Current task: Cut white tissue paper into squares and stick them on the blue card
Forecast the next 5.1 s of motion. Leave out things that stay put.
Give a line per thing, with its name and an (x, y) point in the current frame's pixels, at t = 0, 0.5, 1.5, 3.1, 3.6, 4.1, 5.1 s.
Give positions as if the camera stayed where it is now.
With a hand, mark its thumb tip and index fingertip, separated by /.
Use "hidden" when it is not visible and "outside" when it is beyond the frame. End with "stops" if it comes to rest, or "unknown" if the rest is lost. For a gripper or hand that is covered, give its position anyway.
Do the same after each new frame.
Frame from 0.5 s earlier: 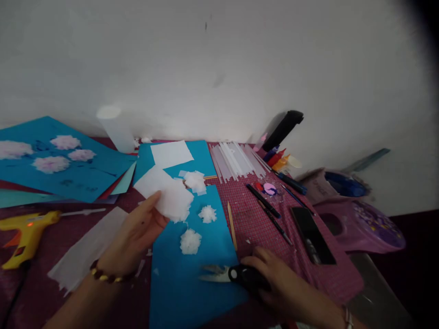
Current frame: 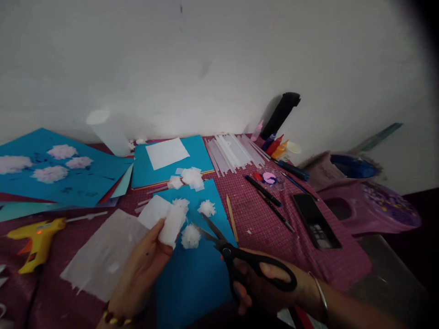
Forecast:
black-handled scissors: (227, 252) (218, 249) (217, 243) (215, 240) (221, 239) (215, 256) (204, 260)
white tissue paper piece: hidden (164, 221) (178, 222) (191, 244) (176, 245) (119, 251) (117, 240)
right hand: (265, 267)/(227, 260) (251, 261)/(222, 256) (246, 254)/(219, 258) (246, 252)/(216, 265) (258, 263)/(220, 256) (238, 290)/(219, 263) (219, 292)/(205, 266)

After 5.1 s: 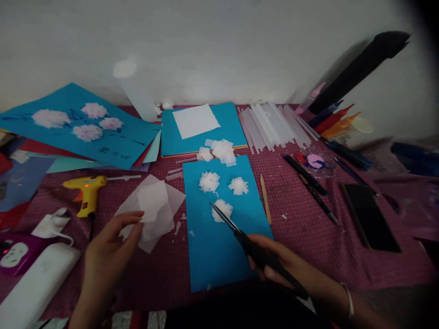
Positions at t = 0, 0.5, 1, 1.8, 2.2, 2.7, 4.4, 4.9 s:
black-handled scissors: (241, 237) (240, 258) (239, 257) stops
white tissue paper piece: (152, 203) (160, 216) (216, 258) (214, 236) (217, 241) (222, 242) (205, 232) (160, 220)
left hand: (141, 225)/(140, 222) (168, 219)/(160, 204) unknown
right hand: (263, 273)/(240, 242) (277, 271)/(247, 250) (263, 256)/(215, 232) (239, 234)/(240, 229) (242, 230)/(244, 228) (254, 225)/(252, 233) (247, 250)/(231, 244) (274, 253)/(250, 243)

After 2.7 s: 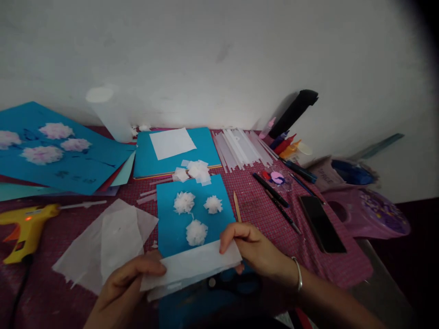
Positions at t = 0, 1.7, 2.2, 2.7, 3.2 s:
black-handled scissors: (214, 282) (214, 282) (215, 280) (232, 271) hidden
white tissue paper piece: (193, 267) (175, 258) (125, 252) (137, 234) (159, 223)
right hand: (225, 244)/(223, 252) (219, 272)/(202, 268) (249, 271)/(227, 265) (275, 326)/(233, 265) unknown

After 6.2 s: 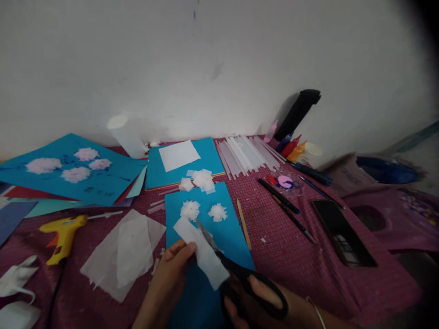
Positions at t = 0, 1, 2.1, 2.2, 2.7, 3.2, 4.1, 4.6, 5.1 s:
black-handled scissors: (226, 263) (227, 281) (206, 297) (206, 297) (206, 297) (206, 297) (214, 292) (215, 236) (216, 186)
white tissue paper piece: (201, 253) (157, 248) (185, 272) (186, 272) (176, 252) (188, 257) (182, 214) (180, 196) (186, 187)
left hand: (197, 244)/(195, 246) (167, 245)/(164, 240) (176, 248)/(180, 251) (177, 247)/(182, 250) (181, 247)/(179, 257) (141, 247)/(135, 231) unknown
right hand: (254, 272)/(233, 318) outside/(227, 285) (189, 242)/(183, 248) (189, 241)/(183, 247) (182, 242)/(186, 238) (187, 246)/(193, 245) (249, 312)/(220, 280) unknown

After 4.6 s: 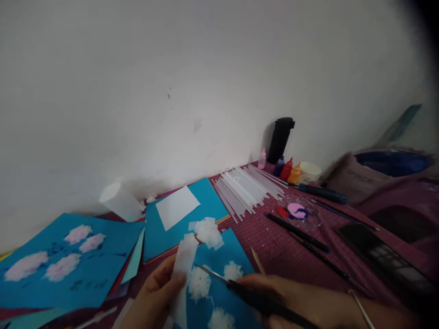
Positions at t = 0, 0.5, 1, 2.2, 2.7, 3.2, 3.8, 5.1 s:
black-handled scissors: outside (222, 254) (222, 239) (220, 241) (222, 238) (218, 238) (220, 236) (230, 326)
white tissue paper piece: (182, 276) (188, 257) (188, 246) (197, 244) (187, 228) (197, 234) hidden hidden
left hand: (188, 270)/(189, 250) (197, 248)/(196, 234) (192, 239)/(190, 245) (203, 235)/(200, 239) (187, 230)/(181, 234) (201, 233)/(194, 240) (194, 227)/(188, 223) outside

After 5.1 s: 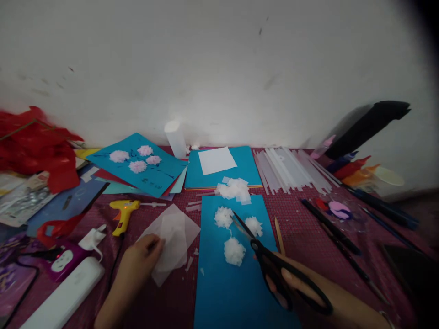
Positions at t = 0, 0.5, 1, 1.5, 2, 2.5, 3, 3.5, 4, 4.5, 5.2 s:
black-handled scissors: (257, 246) (258, 234) (253, 219) (259, 215) (259, 203) (263, 200) (256, 204) (257, 196) (264, 200) (255, 198) (256, 198)
white tissue paper strip: (166, 234) (209, 201) (222, 206) (233, 198) (234, 195) (228, 193) (230, 197) (230, 192) (232, 183) (234, 192) (235, 189)
left hand: (165, 242)/(160, 253) (217, 205)/(212, 196) (229, 198)/(223, 208) (241, 193)/(233, 201) (247, 186)/(236, 191) (235, 190)/(230, 188) (241, 193)/(239, 191) (236, 189)/(229, 191) (235, 179)/(228, 181) (239, 188)/(233, 192) (241, 184)/(234, 187)
right hand: (283, 271)/(264, 278) (291, 267)/(250, 245) (269, 253)/(246, 224) (267, 242)/(253, 219) (270, 218)/(254, 212) (280, 215)/(260, 213) (276, 221)/(256, 218) (271, 210)/(259, 212) (282, 214)/(266, 218) (272, 212)/(256, 213) (268, 210)/(257, 213)

